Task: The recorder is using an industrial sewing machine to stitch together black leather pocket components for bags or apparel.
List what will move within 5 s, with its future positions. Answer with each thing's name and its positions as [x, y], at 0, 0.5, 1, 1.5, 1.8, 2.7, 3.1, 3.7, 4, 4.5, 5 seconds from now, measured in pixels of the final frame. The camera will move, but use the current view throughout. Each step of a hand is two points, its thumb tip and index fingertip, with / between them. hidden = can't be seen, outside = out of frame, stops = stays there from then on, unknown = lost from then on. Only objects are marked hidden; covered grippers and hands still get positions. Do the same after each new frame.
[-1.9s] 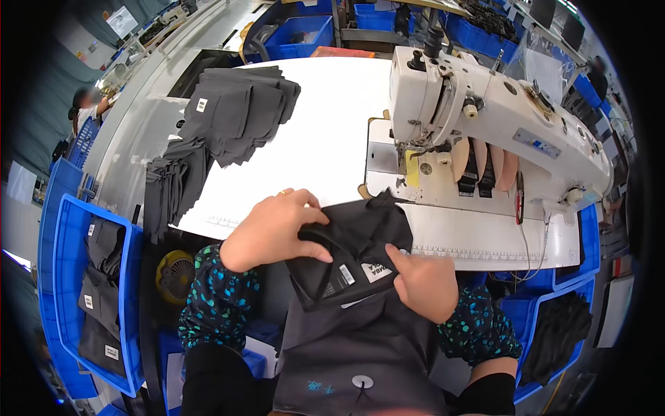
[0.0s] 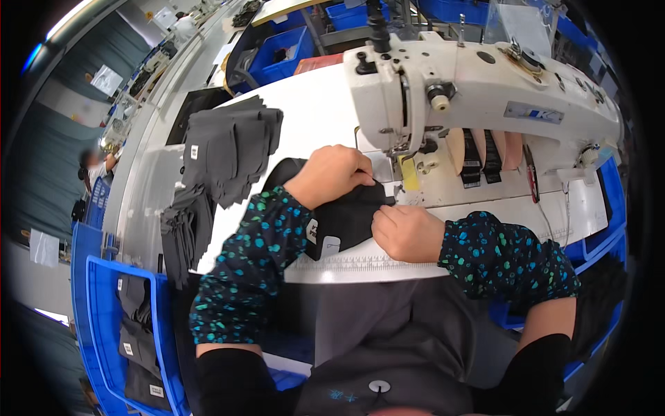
black fabric pocket piece with white labels: [338, 213] [360, 207] [361, 199] [348, 172] [350, 163] [340, 176] [333, 163] [328, 157] [322, 158] [324, 184] [335, 218]
left hand: [370, 178]/[365, 175] [386, 172]/[382, 159] [382, 173]/[385, 155] [385, 212]/[385, 183] [381, 187]/[385, 182] [380, 205]/[395, 188] [373, 177]/[381, 172] [368, 167]/[367, 166] [365, 173]/[366, 168] [273, 185]/[262, 177] [292, 240]/[299, 233]
right hand: [396, 240]/[387, 227] [403, 229]/[396, 215] [405, 219]/[404, 208] [403, 213]/[401, 205] [406, 206]/[406, 198] [397, 233]/[400, 214] [394, 207]/[395, 189] [395, 207]/[395, 190] [398, 207]/[397, 191] [406, 211]/[402, 199] [375, 222]/[366, 169]

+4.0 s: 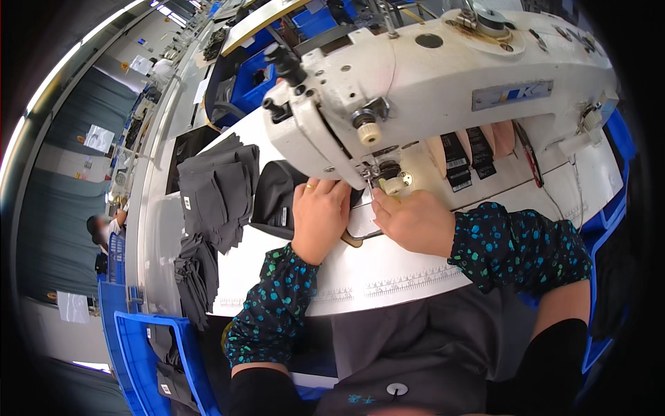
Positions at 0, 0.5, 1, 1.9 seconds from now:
black fabric pocket piece with white labels: [296, 192] [307, 214] [302, 266] [327, 290]
left hand: [343, 196]/[343, 190] [259, 226]/[247, 221] [272, 289]/[268, 289] [288, 279]/[284, 273]
right hand: [384, 223]/[380, 206] [392, 226]/[386, 214] [350, 255]/[312, 219] [363, 338]/[353, 295]

